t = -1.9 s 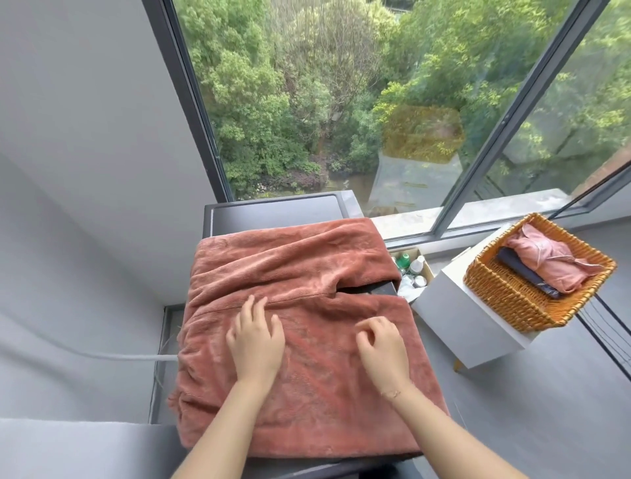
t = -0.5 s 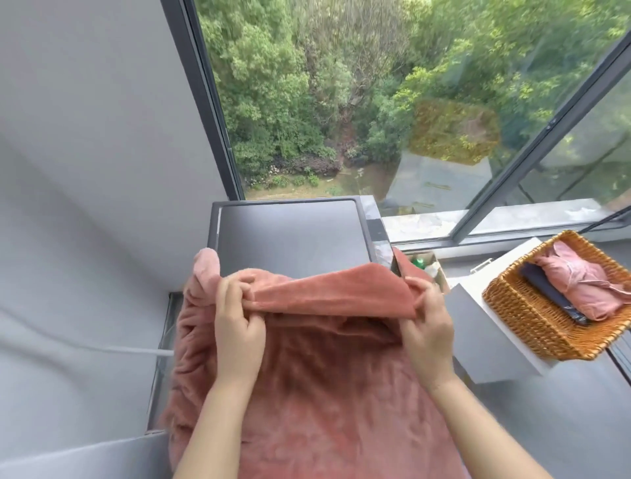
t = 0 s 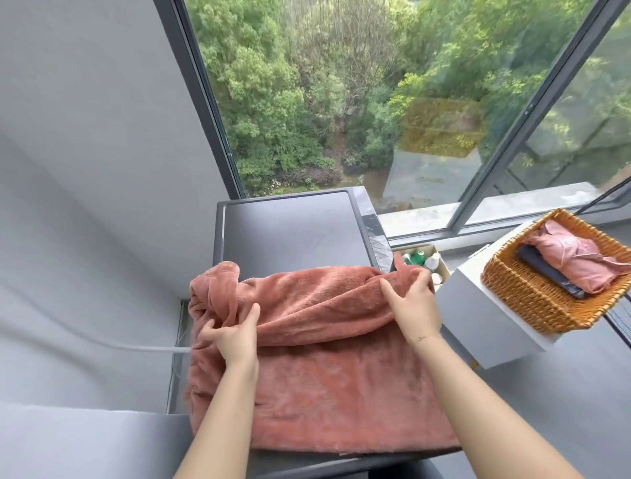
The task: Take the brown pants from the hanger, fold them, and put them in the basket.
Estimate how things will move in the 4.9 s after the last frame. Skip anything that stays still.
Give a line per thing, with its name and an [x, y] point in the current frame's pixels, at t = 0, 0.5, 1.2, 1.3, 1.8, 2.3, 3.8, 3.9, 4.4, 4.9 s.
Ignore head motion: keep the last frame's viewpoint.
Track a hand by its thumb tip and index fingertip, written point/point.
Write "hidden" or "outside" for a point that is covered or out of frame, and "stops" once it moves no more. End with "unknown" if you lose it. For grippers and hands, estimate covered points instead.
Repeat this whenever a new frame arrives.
reddish-brown fleece pants: [320, 351] [325, 345] [313, 370] [316, 373] [305, 363] [308, 365] [312, 378] [315, 382] [329, 377] [329, 382]
left hand: [256, 304]/[219, 316] [209, 279]/[224, 275] [201, 344]/[219, 316] [192, 344]/[208, 321] [223, 360]/[232, 347] [223, 356]/[235, 340] [184, 402]/[156, 402] [197, 399]/[154, 376] [314, 382]/[301, 342] [340, 306]/[357, 304]
right hand: [383, 280]/[409, 278] [427, 283]/[419, 274] [437, 355]/[431, 345] [442, 333]/[444, 319] [423, 331]/[416, 350] [439, 315]/[430, 336] [454, 416]/[490, 434] [443, 405]/[492, 422] [462, 429]/[487, 423] [408, 360]/[403, 341]

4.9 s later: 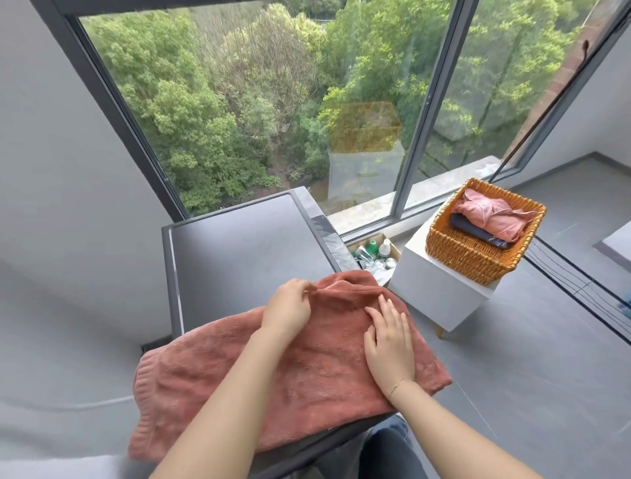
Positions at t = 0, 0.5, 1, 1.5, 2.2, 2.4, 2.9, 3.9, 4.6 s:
reddish-brown fleece pants: [306, 365] [311, 359] [311, 345] [319, 349] [329, 341] [308, 341] [309, 344] [347, 363] [359, 351]
left hand: [302, 292]/[316, 287] [320, 304]/[331, 302] [314, 279]/[298, 274] [330, 282]/[330, 281] [327, 264]/[329, 247] [394, 300]/[389, 282] [402, 372]/[401, 354] [394, 284]/[376, 287] [403, 284]/[395, 275]
right hand: [371, 325]/[365, 311] [368, 329]/[366, 311] [360, 313]/[362, 287] [386, 293]/[381, 293] [417, 312]/[414, 321] [417, 343]/[428, 361] [429, 338]/[419, 332] [429, 360]/[423, 352] [427, 360]/[419, 366]

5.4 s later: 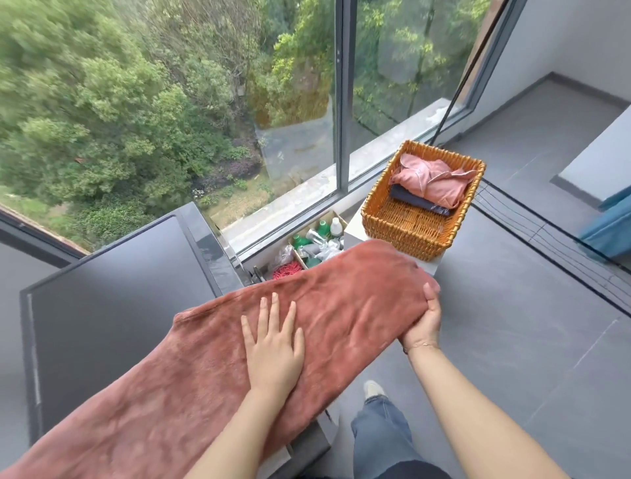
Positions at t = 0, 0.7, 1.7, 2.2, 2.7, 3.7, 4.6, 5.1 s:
reddish-brown fleece pants: [246, 365] [222, 380] [158, 423] [170, 400] [171, 409] [179, 409] [168, 419] [178, 410]
left hand: [299, 330]/[293, 310] [173, 332]/[190, 312] [95, 430]/[91, 416] [76, 438]/[113, 423] [136, 419]/[135, 421] [131, 412]/[129, 418] [109, 434]/[106, 403] [128, 428]/[109, 396]
right hand: [423, 283]/[404, 275] [266, 302]/[255, 295] [220, 286]/[217, 265] [178, 468]/[153, 471] [227, 370]/[215, 363] [227, 371]/[221, 343] [195, 390]/[187, 359] [249, 336]/[279, 302]

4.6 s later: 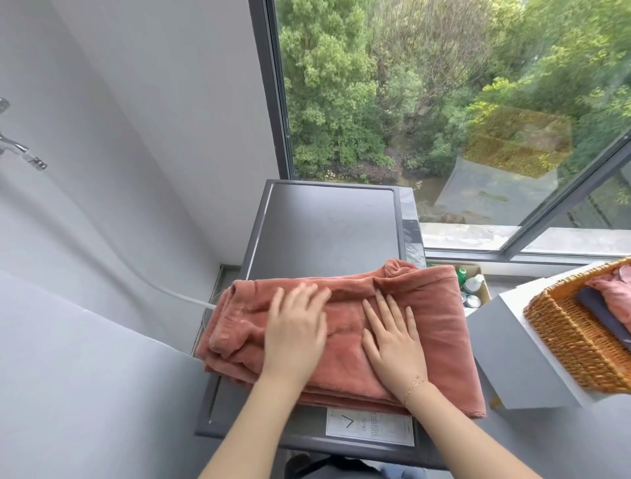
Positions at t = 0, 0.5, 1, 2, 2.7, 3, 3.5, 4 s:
reddish-brown fleece pants: [343, 338] [348, 337] [394, 333] [334, 315] [323, 314] [319, 316] [320, 316] [322, 326]
left hand: [316, 316]/[319, 295] [316, 321]/[311, 289] [389, 327]/[384, 301] [305, 290]/[301, 281] [274, 285]/[274, 242] [307, 301]/[304, 281] [306, 299]/[306, 277] [294, 309]/[287, 318]
right hand: [366, 332]/[365, 306] [435, 327]/[460, 318] [487, 310]/[463, 311] [357, 323]/[333, 289] [338, 314]/[336, 283] [333, 298]/[338, 271] [335, 300]/[339, 270] [368, 322]/[374, 344]

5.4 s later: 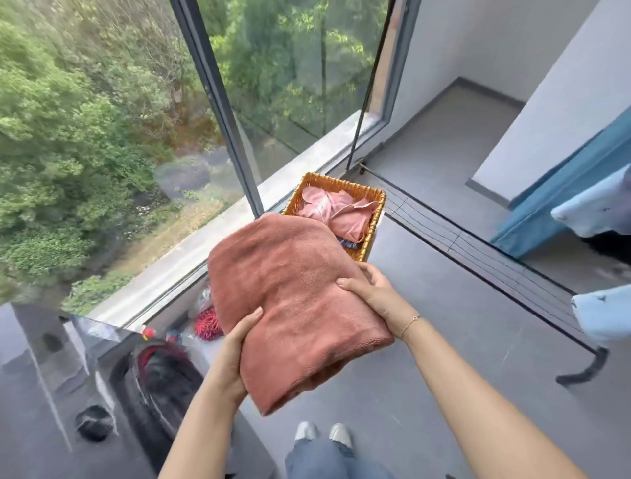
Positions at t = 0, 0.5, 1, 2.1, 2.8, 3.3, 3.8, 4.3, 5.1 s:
reddish-brown fleece pants: [293, 301] [300, 237] [313, 234] [320, 251] [318, 252] [313, 254] [316, 248] [323, 254] [314, 256]
left hand: [268, 311]/[278, 310] [286, 230]/[292, 239] [310, 226]/[310, 237] [323, 272]/[296, 241] [325, 277]/[299, 245] [319, 285]/[316, 248] [331, 263]/[316, 249] [319, 252]/[288, 241] [335, 239]/[333, 244]
right hand: [335, 280]/[345, 264] [332, 213]/[335, 218] [338, 218]/[338, 227] [338, 273]/[341, 269] [338, 260]/[342, 258] [355, 245]/[350, 236] [354, 234]/[344, 229] [342, 274]/[347, 232] [360, 233]/[356, 235]

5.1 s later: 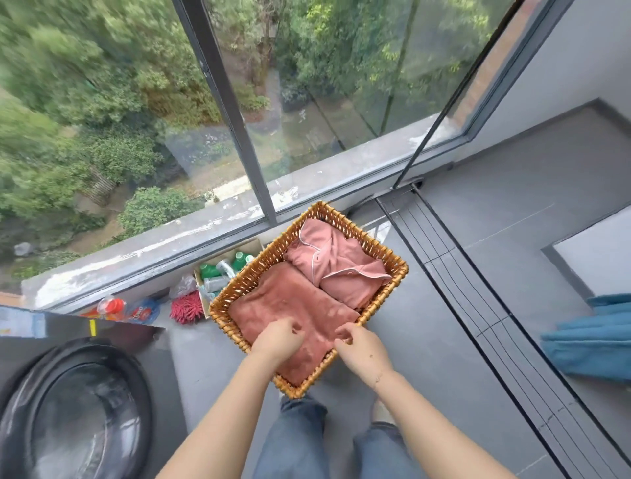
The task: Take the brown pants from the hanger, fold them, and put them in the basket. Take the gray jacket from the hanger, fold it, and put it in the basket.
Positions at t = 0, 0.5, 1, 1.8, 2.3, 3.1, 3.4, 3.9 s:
left hand: [300, 332]/[300, 332] [430, 381]/[425, 364] outside unknown
right hand: [335, 340]/[332, 334] [518, 385]/[506, 386] outside unknown

